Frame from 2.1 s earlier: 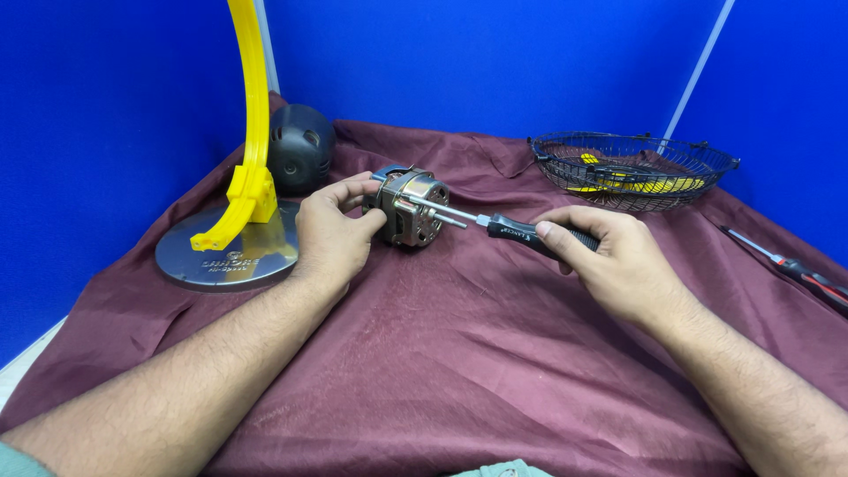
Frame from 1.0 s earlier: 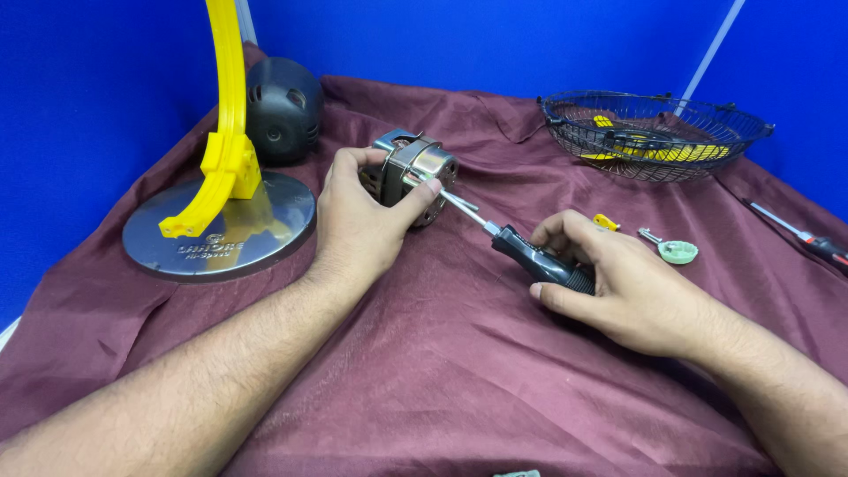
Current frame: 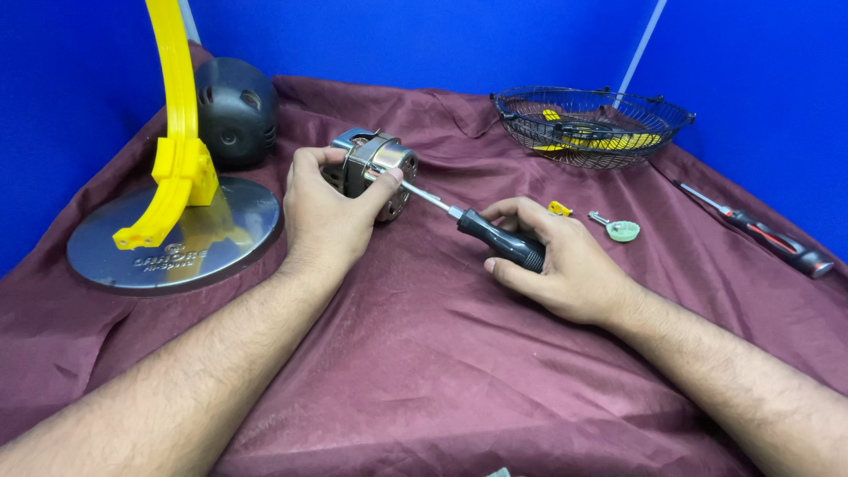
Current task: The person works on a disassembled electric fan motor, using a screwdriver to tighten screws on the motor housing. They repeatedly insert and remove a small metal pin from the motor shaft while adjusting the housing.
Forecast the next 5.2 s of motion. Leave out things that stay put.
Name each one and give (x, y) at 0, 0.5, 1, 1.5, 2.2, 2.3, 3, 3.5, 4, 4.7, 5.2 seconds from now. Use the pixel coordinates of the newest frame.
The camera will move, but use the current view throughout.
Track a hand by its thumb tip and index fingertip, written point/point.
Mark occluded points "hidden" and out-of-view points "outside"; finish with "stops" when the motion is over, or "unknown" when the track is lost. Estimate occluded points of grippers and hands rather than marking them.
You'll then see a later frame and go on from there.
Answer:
black-handled screwdriver: (474, 224) (477, 223) (478, 236) (487, 242) (494, 232) (492, 233) (495, 231) (497, 231) (504, 225) (517, 225) (507, 221)
left hand: (395, 179)/(335, 160) (402, 177)/(345, 156) (398, 192)/(344, 169) (401, 192)/(344, 166) (383, 184)/(352, 167) stops
right hand: (491, 268)/(484, 218) (498, 269)/(492, 219) (523, 289)/(488, 227) (515, 291)/(494, 232) (520, 273)/(516, 228) (517, 274)/(514, 229) (521, 273)/(525, 231) (528, 271)/(534, 228) (538, 264)/(548, 227) (561, 268)/(581, 231) (551, 265)/(565, 227)

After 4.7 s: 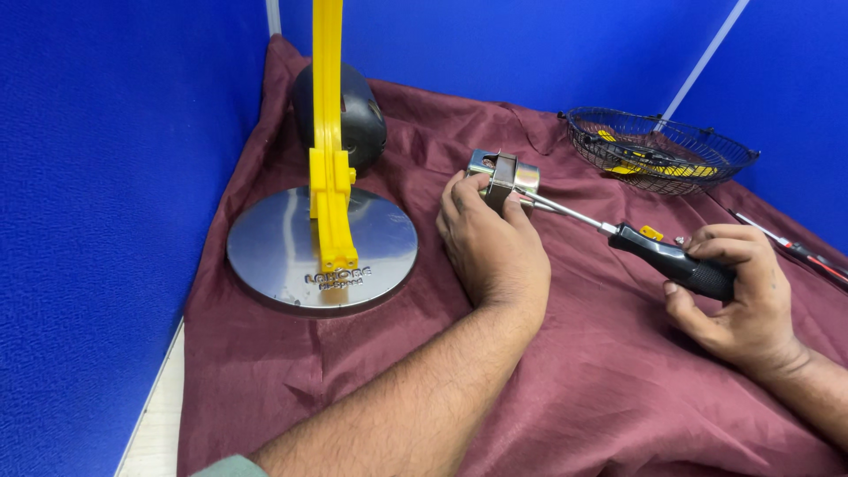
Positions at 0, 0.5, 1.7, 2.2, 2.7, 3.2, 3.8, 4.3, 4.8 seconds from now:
right hand: (672, 281)/(706, 249) (670, 279)/(694, 246) (679, 292)/(715, 253) (685, 286)/(705, 254) (661, 294)/(693, 248) stops

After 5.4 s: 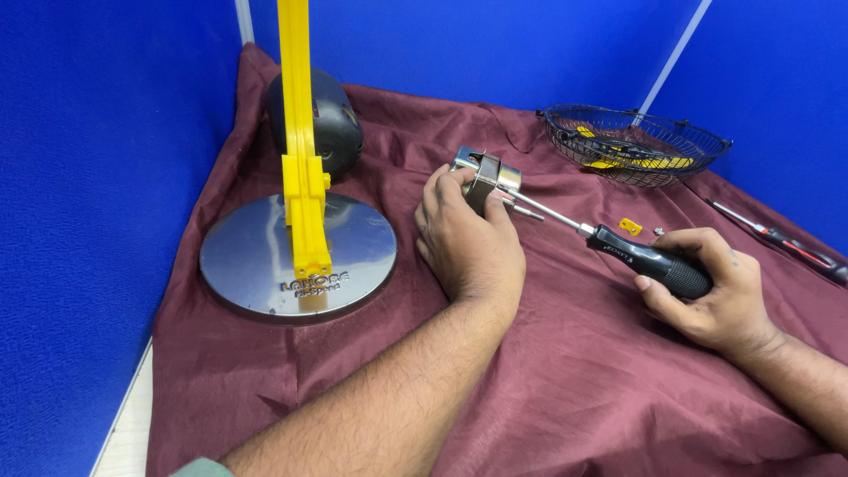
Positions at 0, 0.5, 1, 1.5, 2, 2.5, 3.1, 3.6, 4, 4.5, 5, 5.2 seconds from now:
metal fan motor: (486, 179) (486, 179) (488, 179) (489, 178) (489, 178) (457, 187) (439, 175) stops
black-handled screwdriver: (603, 238) (604, 239) (606, 240) (608, 239) (605, 238) (573, 237) (559, 216) (551, 214) (557, 197) (557, 185) stops
left hand: (496, 197)/(468, 174) (496, 198)/(468, 175) (496, 200)/(469, 175) (500, 198)/(473, 175) (498, 196)/(470, 173) (457, 189)/(431, 168) (437, 180)/(410, 162) (437, 172)/(410, 155) stops
right hand: (642, 280)/(665, 240) (643, 281)/(665, 242) (645, 282)/(667, 243) (645, 281)/(667, 242) (641, 280)/(663, 238) (613, 283)/(632, 246) (595, 260)/(599, 214) (583, 254)/(590, 211) (588, 233)/(602, 192) (598, 214)/(610, 176) (597, 229)/(610, 178) (598, 223)/(606, 184)

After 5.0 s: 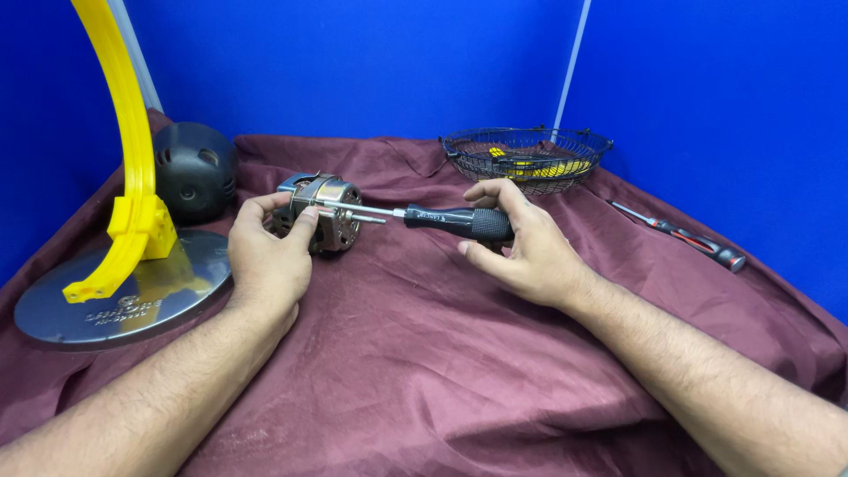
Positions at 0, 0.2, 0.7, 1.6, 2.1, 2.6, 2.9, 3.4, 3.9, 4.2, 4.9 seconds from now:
black-handled screwdriver: (420, 216) (421, 214) (422, 215) (420, 215) (419, 217) (421, 216) (417, 211) (423, 219) (442, 218) (456, 206) (454, 239)
right hand: (463, 248)/(471, 198) (465, 243)/(472, 204) (463, 242)/(472, 207) (463, 244)/(469, 208) (462, 243)/(473, 209) (469, 222)/(466, 210) (463, 244)/(472, 205) (475, 207)/(472, 234) (479, 237)/(477, 212) (491, 224)/(492, 205) (478, 254)/(488, 234)

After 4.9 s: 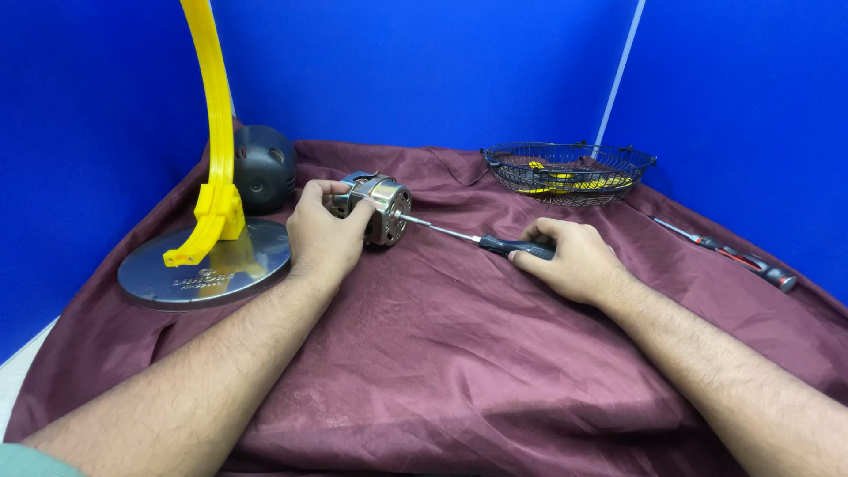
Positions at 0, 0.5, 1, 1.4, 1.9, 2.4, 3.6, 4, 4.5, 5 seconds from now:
black-handled screwdriver: (493, 244) (554, 264) stops
small metal screw: hidden hidden hidden hidden hidden hidden (559, 241) (554, 245) (545, 240) (474, 198)
left hand: (368, 206)/(342, 192) (372, 198)/(330, 183) (369, 204)/(338, 186) (373, 216)/(338, 174) (364, 212)/(338, 186) (348, 203)/(328, 198) (365, 214)/(332, 192) (364, 215)/(331, 193) (321, 190)/(334, 197) (377, 187)/(365, 185)
right hand: (516, 259)/(526, 242) (495, 227)/(507, 218) (418, 218)/(409, 235) (418, 223)/(412, 234) (419, 227)/(412, 230) (415, 237)/(411, 237) (575, 237)/(571, 229) (557, 244)/(559, 240) (548, 239)/(553, 240) (481, 206)/(470, 194)

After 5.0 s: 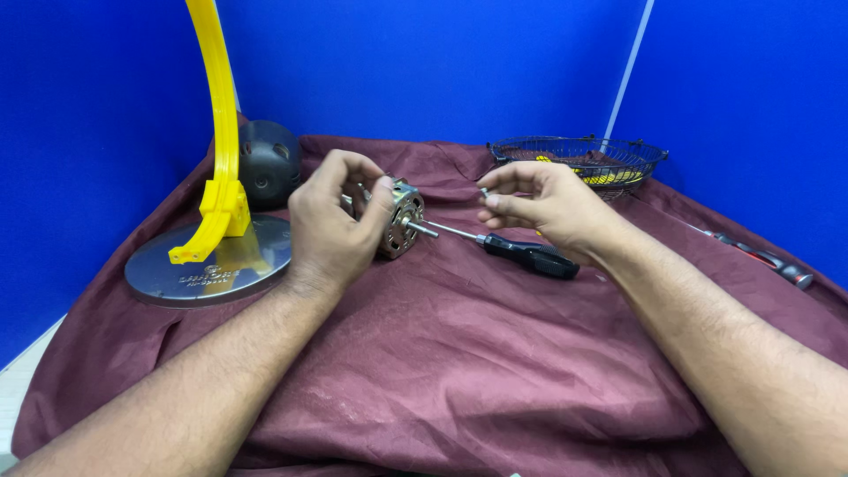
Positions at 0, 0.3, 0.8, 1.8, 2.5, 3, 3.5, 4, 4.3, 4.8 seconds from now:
small metal screw: (484, 193) (432, 213) (428, 226) (430, 216) (447, 218) (435, 225) (437, 214) (413, 200) (381, 193) hidden
left hand: (384, 182)/(372, 180) (427, 210)/(437, 192) (426, 208)/(406, 224) (429, 227)/(422, 209) (421, 216)/(416, 210) (430, 218)/(418, 220) (336, 162)/(341, 155) (341, 186)/(341, 184) (353, 190)/(345, 189) (354, 191)/(343, 193)
right hand: (491, 201)/(480, 189) (439, 212)/(434, 194) (427, 234)/(424, 212) (445, 215)/(440, 206) (452, 213)/(435, 199) (441, 226)/(438, 198) (445, 224)/(442, 216) (423, 206)/(420, 200) (399, 208)/(389, 194) (390, 201)/(381, 173)

